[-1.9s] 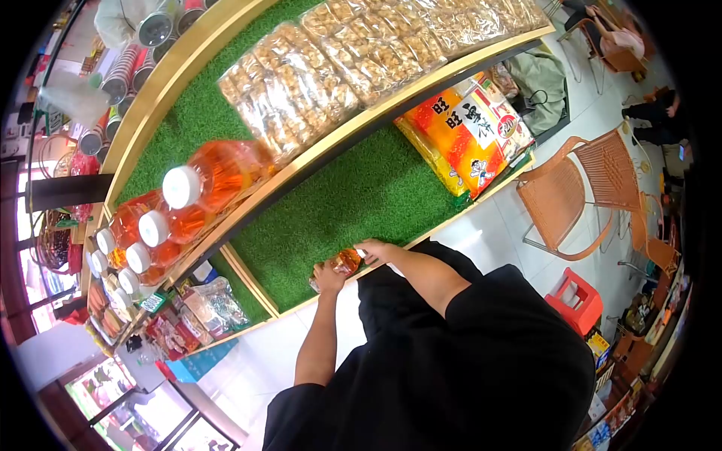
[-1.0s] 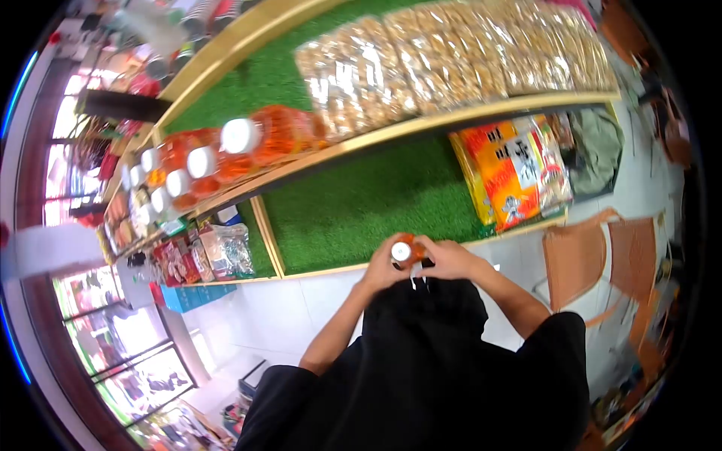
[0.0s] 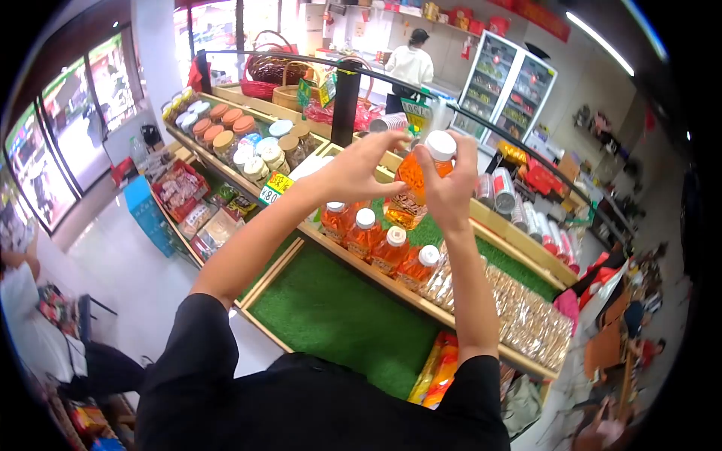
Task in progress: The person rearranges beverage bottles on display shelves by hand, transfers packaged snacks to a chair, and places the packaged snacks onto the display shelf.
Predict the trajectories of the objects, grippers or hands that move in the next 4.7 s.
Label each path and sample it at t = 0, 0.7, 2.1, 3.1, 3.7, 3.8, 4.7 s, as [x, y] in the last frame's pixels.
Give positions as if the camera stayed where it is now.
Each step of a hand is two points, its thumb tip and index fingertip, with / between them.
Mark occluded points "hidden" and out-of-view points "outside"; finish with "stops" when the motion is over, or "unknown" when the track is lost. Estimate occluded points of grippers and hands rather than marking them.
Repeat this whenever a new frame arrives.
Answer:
orange drink bottle with white cap: [417, 180] [382, 210] [390, 211] [383, 207] stops
orange drink bottle with white cap: [419, 267] [419, 267] [437, 235] [404, 225] [406, 227] [407, 228] [412, 233]
left hand: [401, 195]/[406, 141] [379, 226]/[380, 187] [394, 205]/[381, 190] [397, 201]/[384, 179] [399, 204]/[384, 189] [401, 204]/[388, 188] [427, 315]/[429, 299]
right hand: [419, 153]/[437, 141] [379, 213]/[379, 185] [431, 227]/[450, 218] [415, 242]/[433, 231] [416, 248]/[434, 239] [417, 250]/[434, 240] [485, 258]/[491, 256]

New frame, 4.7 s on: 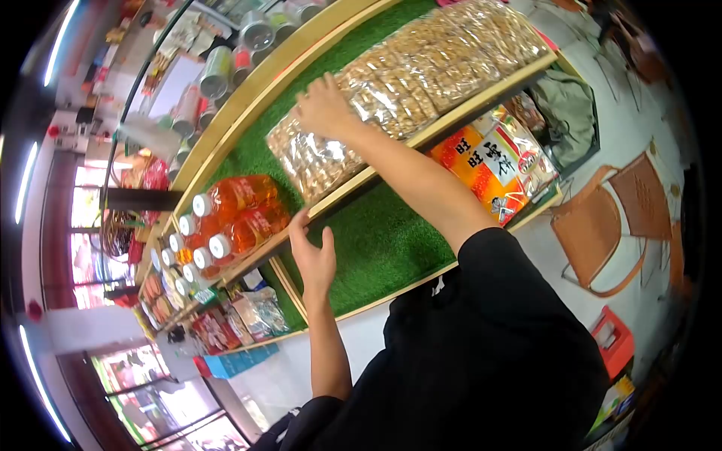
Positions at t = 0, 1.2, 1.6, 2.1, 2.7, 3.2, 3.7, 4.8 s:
clear pack of golden pastry squares: [318, 147] [417, 266] [456, 286] [494, 300] [540, 301] [580, 263] [585, 233] [607, 207]
left hand: [321, 228]/[304, 214] [397, 305]/[394, 283] [428, 306]/[429, 282] [487, 320]/[485, 298] [552, 301]/[541, 285] [597, 243]/[585, 233] [607, 219]/[593, 212] [614, 196]/[610, 194]
right hand: [294, 103]/[298, 90] [428, 258]/[439, 240] [474, 297]/[487, 290] [515, 333]/[512, 323] [559, 319]/[551, 322] [595, 273]/[586, 274] [601, 239]/[593, 252] [598, 257]/[597, 254]

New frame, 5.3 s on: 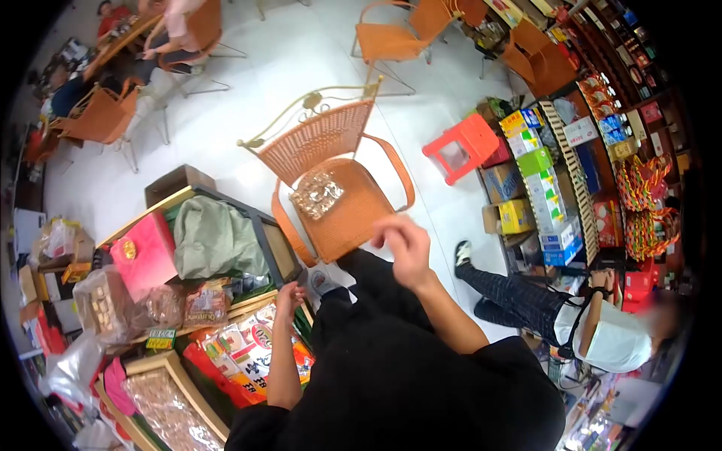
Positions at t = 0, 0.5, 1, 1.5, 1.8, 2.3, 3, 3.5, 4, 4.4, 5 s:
clear pack of golden pastry squares: [186, 434] [186, 434] [186, 434] [186, 434] [186, 434] [186, 434] outside outside outside outside [515, 363]
left hand: [293, 284]/[298, 283] [304, 329]/[309, 331] [345, 347]/[346, 345] [336, 399]/[336, 394] [340, 423]/[340, 418] outside outside outside outside outside [537, 365]/[535, 361]
right hand: [388, 235]/[380, 233] outside unknown

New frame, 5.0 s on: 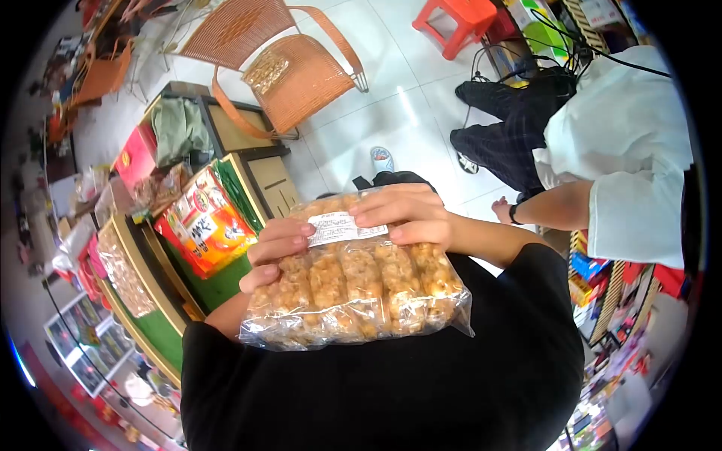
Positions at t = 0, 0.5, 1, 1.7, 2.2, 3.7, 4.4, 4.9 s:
clear pack of golden pastry squares: [353, 276] [381, 112] [325, 84] [302, 62] [306, 56] [301, 44] stops
left hand: [309, 287]/[273, 271] [352, 97]/[334, 85] [290, 88]/[291, 90] [270, 50]/[252, 56] [283, 66]/[261, 59] [271, 151]/[273, 154] [284, 165]/[285, 174] [284, 180]/[289, 184]
right hand: [387, 252]/[395, 235] [414, 77]/[412, 74] [338, 65]/[350, 68] [312, 52]/[330, 55] [319, 51]/[333, 55] [411, 241]/[408, 239] [374, 239]/[370, 245] [371, 268]/[370, 269]

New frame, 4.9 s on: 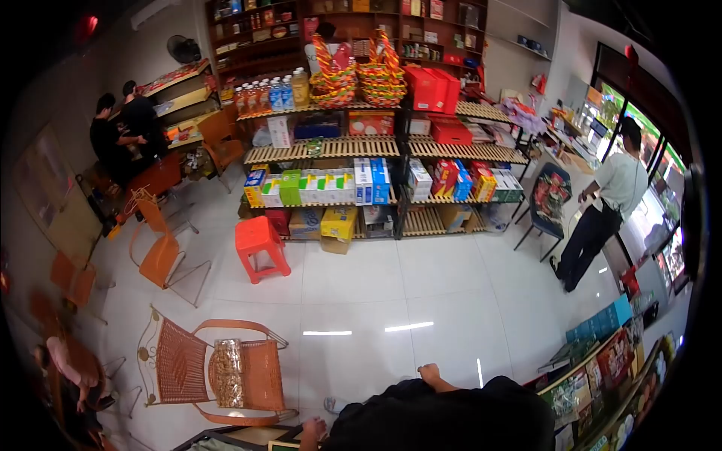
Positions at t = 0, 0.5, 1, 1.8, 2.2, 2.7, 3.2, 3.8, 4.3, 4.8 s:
clear pack of golden pastry squares: hidden hidden hidden hidden hidden hidden hidden hidden [456, 435] [503, 424]
left hand: [316, 417]/[322, 417] [359, 391]/[357, 391] [383, 380]/[379, 380] [472, 316]/[470, 318] [441, 387]/[438, 387] [434, 426]/[429, 422] unknown
right hand: [418, 370]/[420, 373] [469, 372]/[468, 376] [490, 383]/[490, 388] outside outside outside unknown

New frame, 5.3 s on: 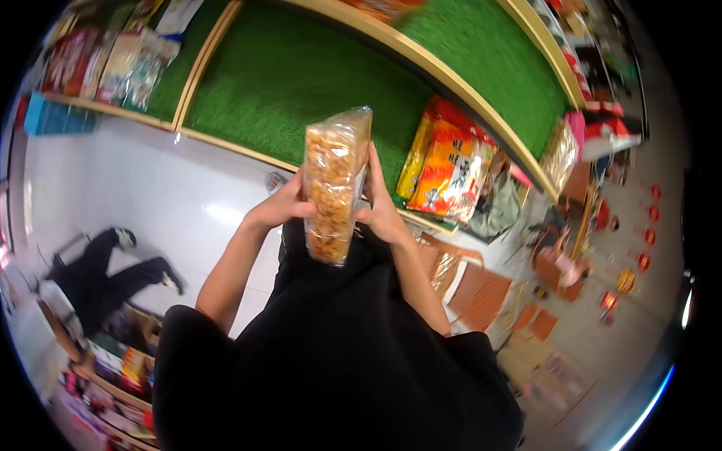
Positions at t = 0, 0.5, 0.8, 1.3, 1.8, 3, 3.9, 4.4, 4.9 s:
clear pack of golden pastry squares: [335, 186] [463, 257] [471, 284] [443, 292] [428, 273] hidden [426, 271] stops
left hand: [314, 210]/[327, 160] [455, 284]/[447, 241] [482, 286]/[488, 275] [456, 294]/[457, 287] [438, 273]/[438, 273] [485, 430]/[471, 435] outside outside [460, 385]/[460, 386]
right hand: [362, 220]/[374, 147] [469, 303]/[495, 264] [482, 303]/[474, 290] [447, 313]/[434, 309] [434, 283]/[423, 282] [324, 288]/[326, 287] [300, 288]/[298, 284] [340, 359]/[340, 356] [360, 342]/[359, 340]

